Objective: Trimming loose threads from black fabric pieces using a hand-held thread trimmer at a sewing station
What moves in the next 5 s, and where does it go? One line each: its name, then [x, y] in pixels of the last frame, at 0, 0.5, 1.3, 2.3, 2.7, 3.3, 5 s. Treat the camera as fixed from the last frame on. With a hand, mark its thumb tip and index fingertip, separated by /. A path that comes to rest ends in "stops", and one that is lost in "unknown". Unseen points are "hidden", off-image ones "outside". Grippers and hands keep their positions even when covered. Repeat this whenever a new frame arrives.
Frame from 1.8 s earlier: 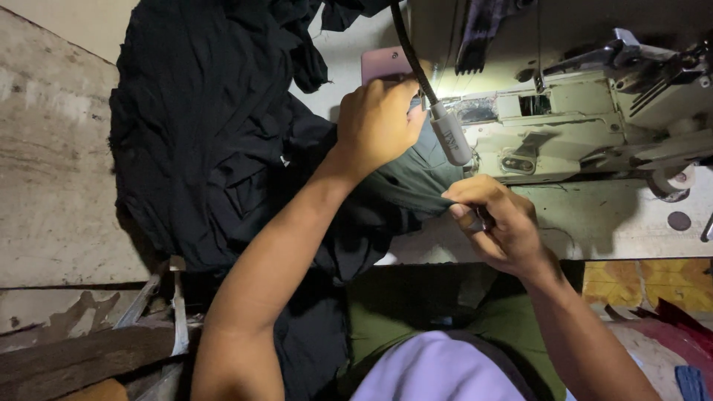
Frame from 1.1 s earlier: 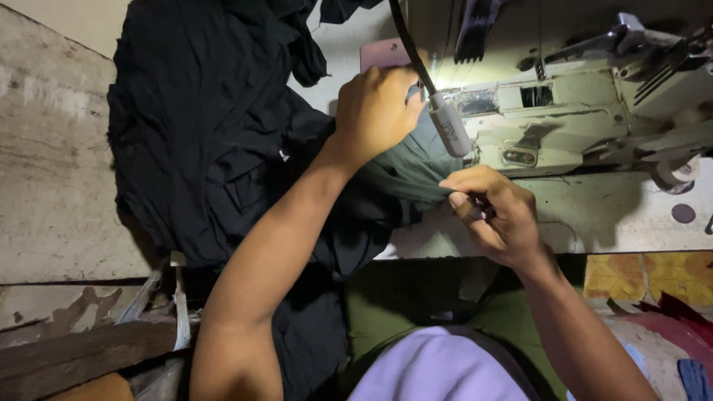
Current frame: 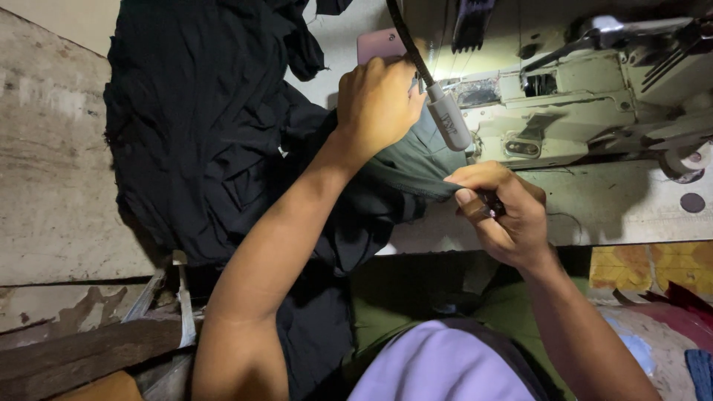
pink thread snips: [488, 204] [484, 196] [468, 211] [477, 201] [478, 201] [477, 197] hidden
left hand: [413, 91]/[411, 73] [408, 80]/[409, 63] [430, 120]/[415, 128] [414, 102]/[410, 86] [422, 94]/[410, 83] [425, 119]/[411, 118] [414, 87]/[410, 82]
right hand: [463, 193]/[458, 187] [455, 185]/[454, 181] [443, 198]/[441, 189] [448, 191]/[449, 184] stops

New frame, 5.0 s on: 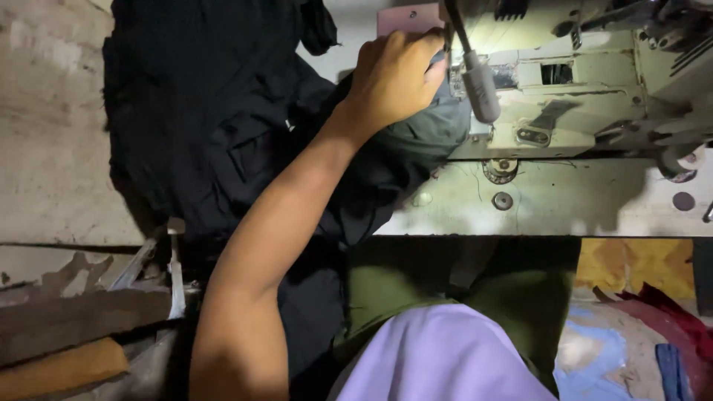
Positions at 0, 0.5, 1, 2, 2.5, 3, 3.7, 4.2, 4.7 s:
black fabric garment: [362, 187] [365, 185] [346, 159] [347, 201] [359, 196] [368, 191] stops
pink thread snips: hidden hidden hidden [448, 125] [493, 140] [512, 111] [482, 145] [492, 145] hidden
left hand: [436, 62]/[432, 56] [440, 62]/[433, 64] [412, 2]/[407, 3] [386, 122]/[367, 152] [394, 128]/[348, 133] [405, 125]/[372, 123] [400, 131]/[391, 113] [414, 132]/[399, 115] [395, 124]/[390, 99]

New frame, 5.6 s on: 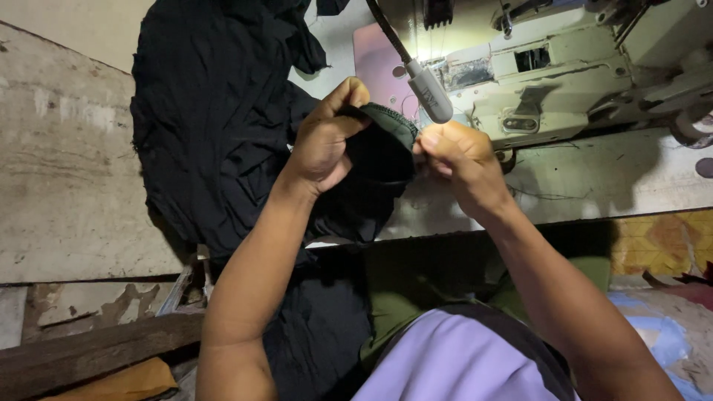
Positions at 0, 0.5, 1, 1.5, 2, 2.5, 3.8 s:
black fabric garment: [350, 203] [349, 203] [319, 198] [323, 263] [362, 195] [364, 190] [348, 198]
pink thread snips: hidden hidden [532, 188] [538, 202] stops
left hand: [371, 129]/[355, 109] [369, 130]/[354, 109] [296, 137]/[289, 119] [386, 198]/[387, 185] [381, 93]/[385, 101] [386, 87]/[387, 98] [386, 101]/[387, 112]
right hand: [426, 138]/[415, 154] [419, 129]/[416, 157] [523, 171]/[526, 173] [419, 227]/[439, 178] [476, 121]/[466, 117] [490, 113]/[477, 106] [394, 190]/[400, 197]

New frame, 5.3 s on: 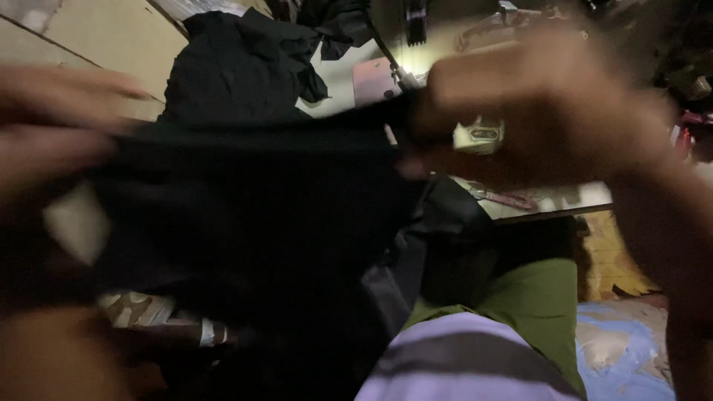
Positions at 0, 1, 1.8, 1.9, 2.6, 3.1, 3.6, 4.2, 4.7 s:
black fabric garment: [273, 234] [362, 218] [308, 205] [257, 199] [294, 180] [284, 179] [281, 172] stops
left hand: [172, 147]/[176, 143] [321, 153]/[327, 134] [223, 107]/[200, 114] unknown
right hand: [413, 178]/[425, 157] [461, 142]/[463, 139] [371, 244]/[368, 192] [388, 247]/[383, 232] [436, 160]/[439, 157] [452, 139]/[446, 138] [402, 156]/[412, 146] [412, 144]/[414, 138] [407, 148]/[406, 142]

